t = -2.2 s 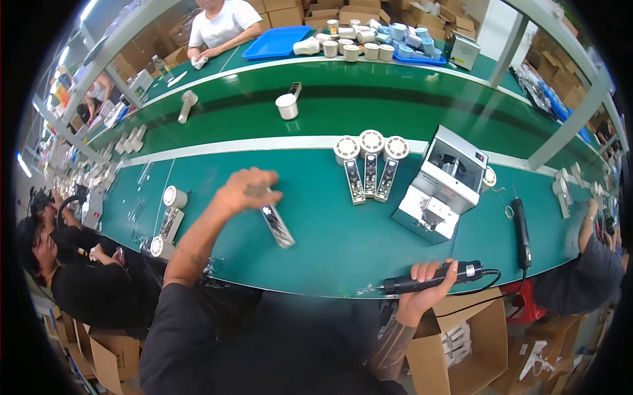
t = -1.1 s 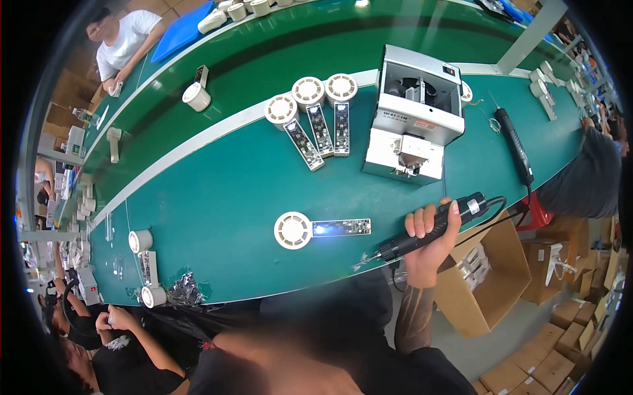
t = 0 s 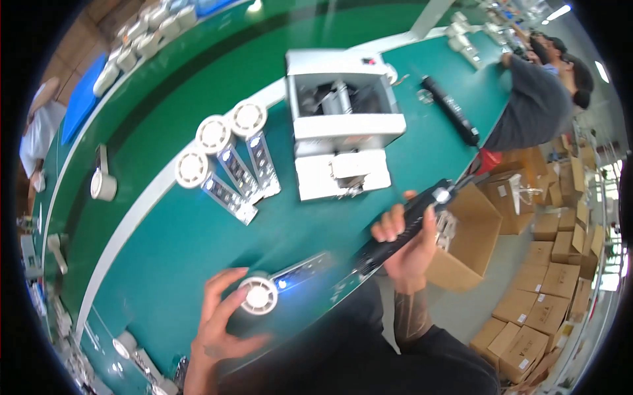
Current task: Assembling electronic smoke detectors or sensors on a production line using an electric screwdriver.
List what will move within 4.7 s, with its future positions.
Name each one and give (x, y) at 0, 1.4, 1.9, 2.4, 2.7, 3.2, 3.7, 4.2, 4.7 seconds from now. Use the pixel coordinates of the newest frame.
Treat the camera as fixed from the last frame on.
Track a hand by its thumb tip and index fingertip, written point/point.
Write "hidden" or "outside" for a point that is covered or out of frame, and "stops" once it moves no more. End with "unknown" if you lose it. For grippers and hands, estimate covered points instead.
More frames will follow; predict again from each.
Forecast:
black electric screwdriver: (405, 223) (477, 133) (453, 189) (452, 223) (454, 229) (447, 256) (447, 126) (432, 173) (439, 210)
white fan-shaped device with exposed circuit board: (281, 283) (300, 250) stops
left hand: (268, 331)/(248, 287) (294, 272)/(274, 222) (291, 268)/(272, 221) (292, 269)/(270, 221) (292, 269)/(269, 220) (294, 269)/(274, 222) (293, 269)/(277, 223) unknown
right hand: (433, 208)/(407, 191) (537, 196)/(441, 46) (544, 240)/(437, 121) (512, 271)/(449, 169) (511, 286)/(453, 176) (478, 322)/(453, 220) (526, 125)/(433, 60) (506, 188)/(413, 115) (499, 254)/(430, 159)

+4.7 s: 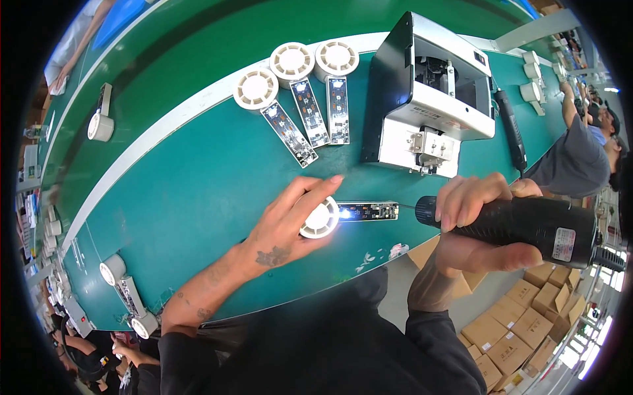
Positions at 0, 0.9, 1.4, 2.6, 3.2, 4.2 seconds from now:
black electric screwdriver: (510, 223) (516, 209) (507, 211) (477, 213) (496, 217) (546, 146)
white fan-shaped device with exposed circuit board: (343, 213) (369, 212) (370, 217) (338, 231) (365, 219) (367, 221)
left hand: (332, 227)/(341, 176) (352, 226)/(370, 179) (353, 224)/(371, 180) (361, 226)/(373, 178) (350, 230)/(369, 176) (351, 228)/(364, 177)
right hand: (539, 277)/(520, 178) (567, 271)/(534, 138) (540, 267)/(503, 146) (500, 266)/(460, 184) (510, 291)/(495, 160) (607, 200)/(545, 81)

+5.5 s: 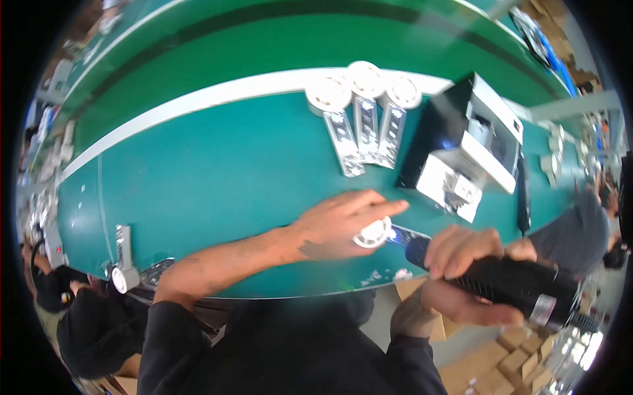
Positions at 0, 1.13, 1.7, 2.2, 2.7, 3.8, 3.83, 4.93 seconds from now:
black electric screwdriver: (494, 278) hidden hidden hidden (496, 277) (516, 269) (516, 267) (497, 295)
white fan-shaped device with exposed circuit board: (393, 234) (243, 49) (205, 32) stops
white fan-shaped device with exposed circuit board: (336, 122) (336, 122) (336, 122) (334, 149) (339, 217) (377, 220) stops
left hand: (377, 244)/(405, 208) (260, 69)/(243, 47) (367, 96)/(364, 59) (313, 145)/(334, 105) (324, 233)/(343, 190) (357, 223)/(388, 193) (357, 224)/(388, 194) (356, 229)/(381, 219)
right hand: (516, 339)/(518, 243) (514, 212)/(484, 165) (479, 131)/(451, 118) (460, 94)/(443, 105) (529, 278)/(524, 259) (516, 256)/(508, 234) (517, 257)/(506, 236) (509, 317)/(516, 265)

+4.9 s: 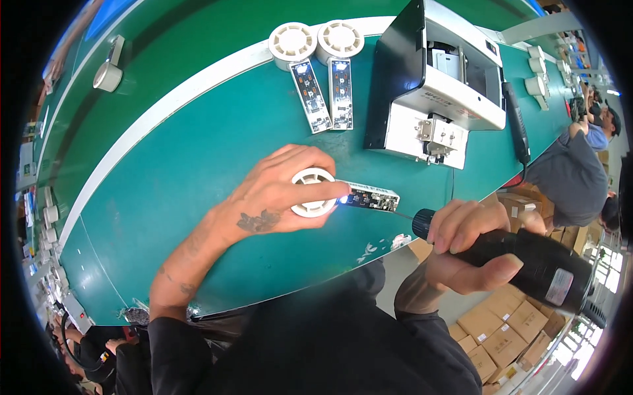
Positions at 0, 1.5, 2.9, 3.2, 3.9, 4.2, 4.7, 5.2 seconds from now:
black electric screwdriver: (506, 255) (500, 256) (499, 288) (485, 250) (480, 283) (486, 289) (481, 323) (498, 313)
white fan-shaped device with exposed circuit board: (342, 196) (350, 192) (352, 197) (354, 195) (359, 209) stops
left hand: (323, 206)/(345, 189) (339, 204)/(345, 182) (338, 205)/(344, 187) (336, 204)/(350, 180) (396, 307)/(403, 280) (392, 314)/(390, 291) (407, 335)/(417, 311) (428, 328)/(441, 289)
right hand: (525, 285)/(523, 211) (535, 332)/(556, 195) (519, 322)/(543, 302) (532, 269)/(502, 227) (519, 272)/(519, 266) (522, 286)/(519, 272) (509, 334)/(516, 342) (532, 282)/(557, 269)

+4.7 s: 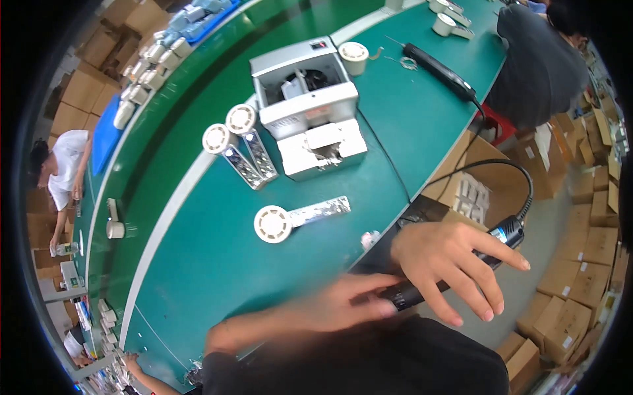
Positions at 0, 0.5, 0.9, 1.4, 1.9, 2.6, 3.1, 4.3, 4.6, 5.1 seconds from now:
black electric screwdriver: (457, 267) (472, 247) (462, 231) (464, 146) (322, 73) (332, 124) (347, 58) (365, 138) (357, 153) (367, 142)
left hand: (389, 309)/(399, 286) (413, 297)/(421, 257) (412, 291)/(429, 260) (323, 237)/(323, 216) (321, 229)/(320, 215) (316, 221)/(315, 214) (311, 224)/(320, 207) (316, 224)/(320, 209) stops
right hand: (506, 263)/(525, 268) (492, 191)/(510, 156) (476, 183)/(472, 146) (591, 129)/(493, 51) (323, 4)/(293, 23) (319, 93)/(316, 96) (431, 31)/(358, 24) (377, 97)/(349, 103) (352, 123)/(346, 118) (430, 97)/(353, 84)

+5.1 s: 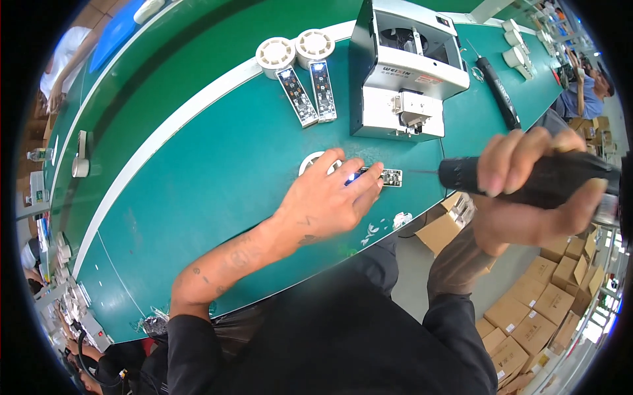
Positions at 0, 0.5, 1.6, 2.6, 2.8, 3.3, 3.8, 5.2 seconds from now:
black electric screwdriver: (532, 178) (505, 96) (528, 170) (504, 127) (499, 116) (496, 115) (493, 120) (508, 122)
white fan-shaped device with exposed circuit board: (348, 175) (345, 174) (344, 176) (379, 179) (378, 178) (378, 176) stops
left hand: (359, 194)/(374, 182) (356, 195)/(371, 180) (351, 197)/(370, 182) (358, 201)/(361, 156) (357, 200)/(359, 154) (354, 199)/(358, 152) (354, 201)/(359, 153) (352, 201)/(364, 152)
right hand: (602, 196)/(559, 123) (524, 47)/(484, 46) (599, 184)/(562, 123) (517, 80)/(464, 68) (509, 73)/(456, 64) (532, 94)/(470, 67) (500, 77)/(457, 75) (550, 89)/(487, 63)

